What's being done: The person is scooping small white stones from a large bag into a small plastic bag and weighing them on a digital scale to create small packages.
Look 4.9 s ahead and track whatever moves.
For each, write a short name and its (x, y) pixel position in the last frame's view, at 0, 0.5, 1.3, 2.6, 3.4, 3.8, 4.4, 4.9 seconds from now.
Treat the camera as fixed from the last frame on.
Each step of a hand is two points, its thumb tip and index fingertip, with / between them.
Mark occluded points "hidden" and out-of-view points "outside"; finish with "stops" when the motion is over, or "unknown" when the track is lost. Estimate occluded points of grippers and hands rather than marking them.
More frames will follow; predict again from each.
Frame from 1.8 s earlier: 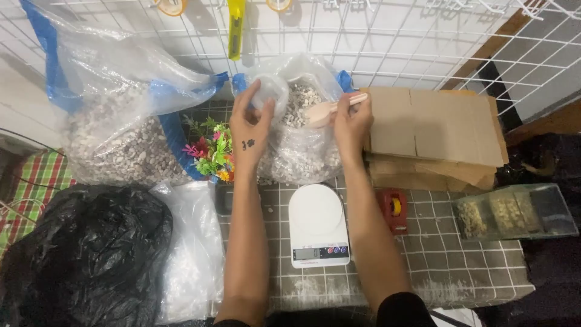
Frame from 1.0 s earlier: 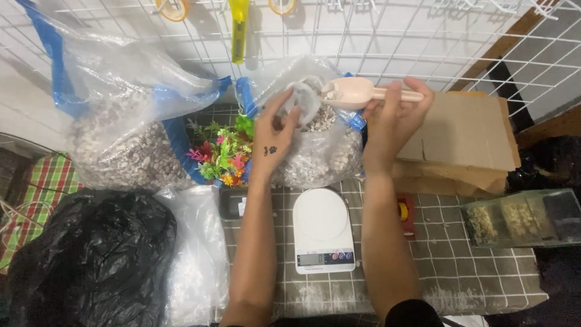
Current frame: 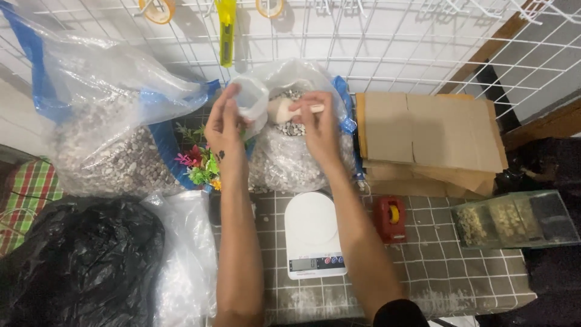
pale pink plastic scoop: (290, 110) (334, 108) (324, 107) (326, 107) (324, 109) (353, 96) (355, 93) (331, 101)
small clear plastic bag: (251, 100) (278, 112) (269, 104) (253, 102) (263, 112) (292, 109) (286, 105) (292, 110)
left hand: (231, 100)/(233, 86) (280, 119)/(268, 101) (269, 112)/(258, 84) (242, 103)/(244, 96) (259, 121)/(255, 93) (292, 117)/(286, 89) (281, 111)/(272, 87) (295, 116)/(285, 93)
right hand: (304, 103)/(306, 97) (344, 92)/(347, 91) (353, 94)/(357, 92) (343, 91)/(350, 84) (354, 93)/(354, 90) (391, 81)/(396, 78) (391, 89)/(385, 92) (357, 90)/(358, 90)

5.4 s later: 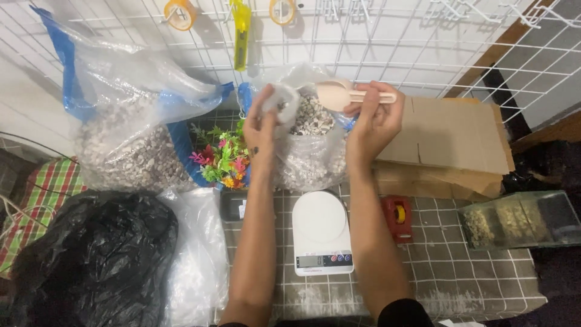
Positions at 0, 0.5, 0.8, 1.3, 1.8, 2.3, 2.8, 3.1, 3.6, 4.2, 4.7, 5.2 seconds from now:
pale pink plastic scoop: (343, 95) (317, 105) (323, 110) (324, 112) (339, 107) (318, 100) (332, 95) (306, 108) (341, 111) (323, 114) stops
small clear plastic bag: (283, 106) (267, 107) (273, 107) (277, 106) (284, 109) (289, 110) (273, 107) (262, 108) (269, 111) (276, 112) stops
left hand: (279, 106)/(271, 85) (264, 103)/(253, 87) (274, 106)/(265, 88) (272, 106)/(265, 88) (265, 104)/(274, 91) (274, 107)/(280, 91) (260, 105)/(261, 93) (253, 103)/(243, 88) (267, 116)/(259, 94) (273, 116)/(270, 95) (270, 119)/(270, 101) (276, 120)/(275, 99)
right hand: (374, 88)/(372, 85) (334, 94)/(327, 100) (330, 96)/(331, 102) (339, 98)/(339, 95) (365, 95)/(369, 89) (342, 91)/(341, 87) (348, 90)/(349, 89) (323, 98)/(321, 99) (364, 89)/(361, 98) (341, 97)/(342, 100) stops

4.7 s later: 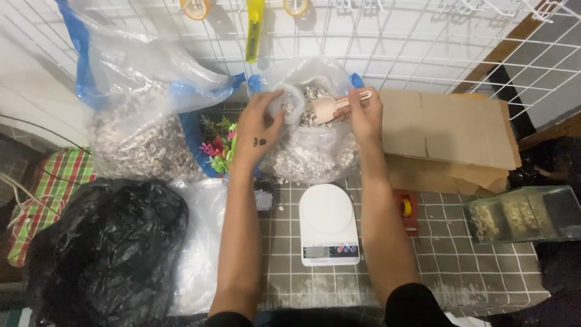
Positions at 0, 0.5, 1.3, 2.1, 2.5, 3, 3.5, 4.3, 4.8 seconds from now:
pale pink plastic scoop: (332, 107) (334, 108) (328, 91) (335, 103) (339, 108) (352, 97) (355, 84) (350, 80) (306, 102)
small clear plastic bag: (288, 104) (290, 104) (305, 103) (286, 99) (295, 100) (297, 98) (309, 101) (298, 95) (273, 95)
left hand: (283, 109)/(283, 91) (289, 110)/(288, 89) (300, 99)/(301, 82) (288, 105)/(280, 85) (291, 104)/(291, 82) (295, 103)/(293, 77) (306, 114)/(305, 80) (292, 106)/(289, 72) (264, 102)/(259, 71)
right hand: (353, 89)/(354, 93) (353, 91)/(355, 96) (349, 79)/(344, 84) (352, 87)/(348, 97) (359, 88)/(357, 98) (379, 83)/(376, 89) (393, 72)/(383, 80) (369, 83)/(369, 81) (325, 97)/(324, 88)

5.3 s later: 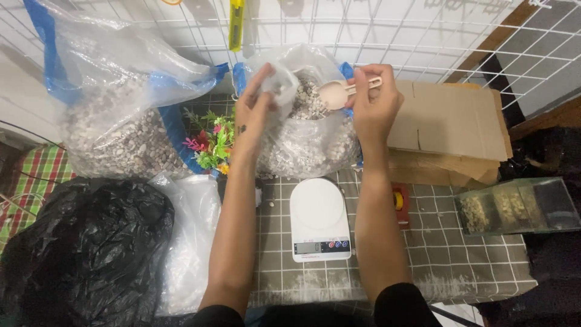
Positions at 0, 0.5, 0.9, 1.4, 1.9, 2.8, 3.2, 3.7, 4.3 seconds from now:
pale pink plastic scoop: (342, 92) (330, 95) (329, 90) (343, 77) (309, 84) (322, 97) (331, 88) (334, 74) (307, 77)
left hand: (275, 95)/(271, 66) (276, 86)/(269, 63) (275, 96)/(268, 68) (285, 104)/(285, 70) (283, 102)/(282, 68) (259, 84)/(256, 65) (262, 86)/(261, 65) (266, 87)/(270, 67) (266, 88)/(270, 64)
right hand: (359, 71)/(360, 72) (353, 80)/(352, 81) (361, 81)/(360, 79) (388, 67)/(380, 68) (325, 86)/(322, 78) (335, 90)/(336, 90) (348, 82)/(347, 82) (356, 70)/(358, 69) (320, 78)/(323, 73)

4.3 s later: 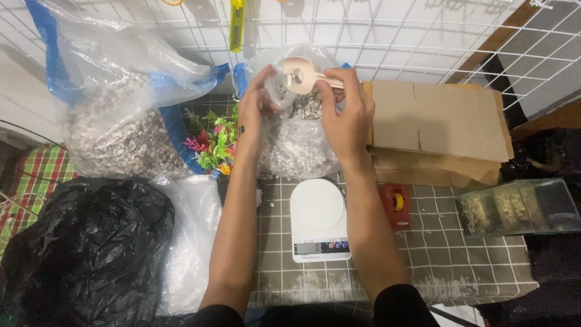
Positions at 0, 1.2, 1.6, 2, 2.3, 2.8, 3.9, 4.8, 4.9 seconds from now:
pale pink plastic scoop: (309, 77) (317, 92) (297, 91) (338, 87) (332, 98) (328, 108) (324, 107) (321, 103) (318, 102)
small clear plastic bag: (281, 90) (254, 94) (256, 93) (256, 93) (258, 95) (265, 94) stops
left hand: (267, 88)/(271, 64) (231, 91)/(239, 67) (233, 89)/(242, 67) (233, 87)/(243, 67) (238, 88)/(245, 64) (281, 98)/(265, 77) (256, 83)/(255, 71) stops
right hand: (321, 79)/(324, 73) (322, 89)/(320, 86) (304, 97)/(303, 90) (344, 74)/(341, 77) (343, 78)/(344, 75) (337, 80)/(343, 90) (343, 76)/(346, 92) (330, 84)/(341, 78) (325, 88)/(339, 81)

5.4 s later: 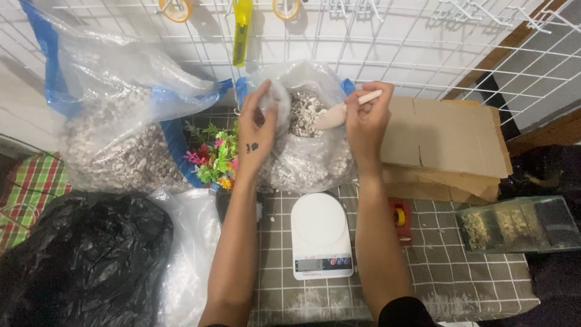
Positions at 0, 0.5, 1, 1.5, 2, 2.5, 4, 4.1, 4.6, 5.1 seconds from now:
pale pink plastic scoop: (341, 111) (332, 108) (357, 94) (314, 103) (335, 99) (328, 108) (335, 94) (346, 98) (316, 108) (324, 115)
small clear plastic bag: (277, 106) (282, 111) (294, 110) (293, 109) (287, 112) (276, 118) (284, 108) (281, 110) (266, 110) (276, 112)
left hand: (276, 106)/(274, 81) (279, 114)/(280, 87) (278, 112)/(290, 87) (280, 118)/(290, 87) (272, 97)/(268, 90) (255, 109)/(265, 104) (264, 100)/(269, 83) (264, 97)/(260, 83) (234, 96)/(247, 94) (262, 101)/(259, 92)
right hand: (353, 96)/(365, 88) (350, 104)/(362, 93) (382, 91)/(400, 81) (322, 106)/(327, 86) (344, 98)/(354, 77) (346, 97)/(343, 97) (345, 94)/(344, 92) (362, 89)/(361, 87) (334, 96)/(333, 99) (347, 98)/(347, 100)

